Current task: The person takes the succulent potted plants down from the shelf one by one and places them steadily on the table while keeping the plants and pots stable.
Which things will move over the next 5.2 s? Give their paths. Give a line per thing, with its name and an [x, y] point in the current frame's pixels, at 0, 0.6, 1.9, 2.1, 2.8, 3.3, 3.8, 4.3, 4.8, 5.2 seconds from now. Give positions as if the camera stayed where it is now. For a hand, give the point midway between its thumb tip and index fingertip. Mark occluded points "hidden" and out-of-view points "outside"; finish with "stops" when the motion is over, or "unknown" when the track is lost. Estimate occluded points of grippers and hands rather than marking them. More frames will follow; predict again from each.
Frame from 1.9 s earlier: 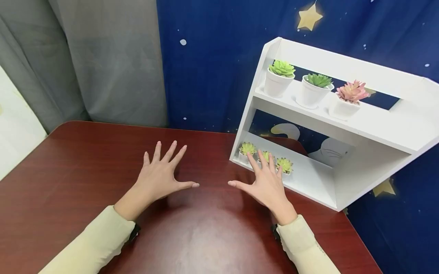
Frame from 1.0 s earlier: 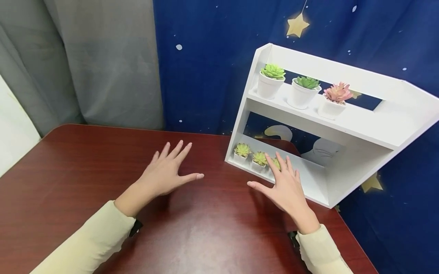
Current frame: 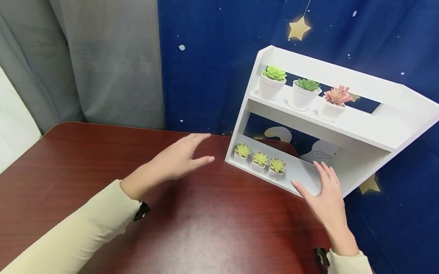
left hand: [208, 146] [216, 123] [259, 86] [264, 88] [264, 85] [264, 84] [268, 84] [271, 83] stops
right hand: [301, 172] [361, 171] [346, 177] [345, 179] stops

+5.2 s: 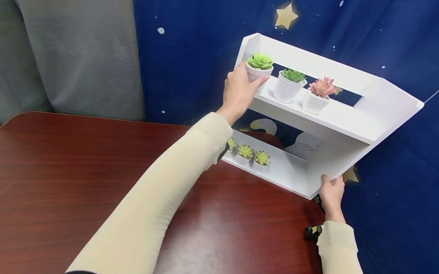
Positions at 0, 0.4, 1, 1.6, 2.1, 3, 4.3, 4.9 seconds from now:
light green succulent in round white pot: [259, 70] [257, 74] [245, 78] [224, 84] [210, 89] [175, 106] [155, 136] [146, 142]
left hand: [256, 72] [254, 75] [241, 77] [221, 85] [206, 90] [174, 106] [153, 136] [143, 143]

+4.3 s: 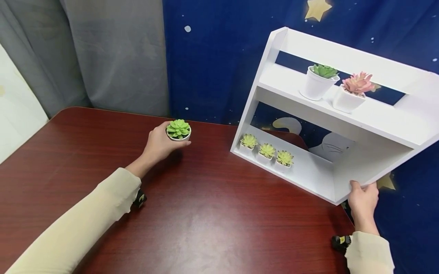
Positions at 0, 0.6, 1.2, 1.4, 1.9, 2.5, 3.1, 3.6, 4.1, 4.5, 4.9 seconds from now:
light green succulent in round white pot: [179, 132] [171, 138] [163, 139] stops
left hand: [177, 132] [168, 138] [158, 139] [156, 140] [156, 141] [154, 138] [174, 114] [214, 106] [249, 103] [277, 98] [298, 90]

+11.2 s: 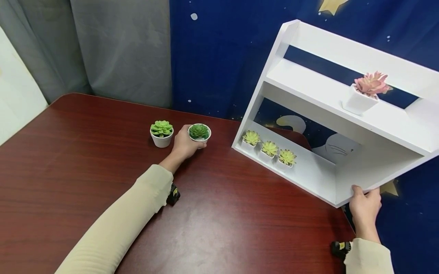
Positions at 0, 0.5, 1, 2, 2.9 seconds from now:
left hand: [195, 135] [191, 136] [190, 132] [222, 106] [293, 89]

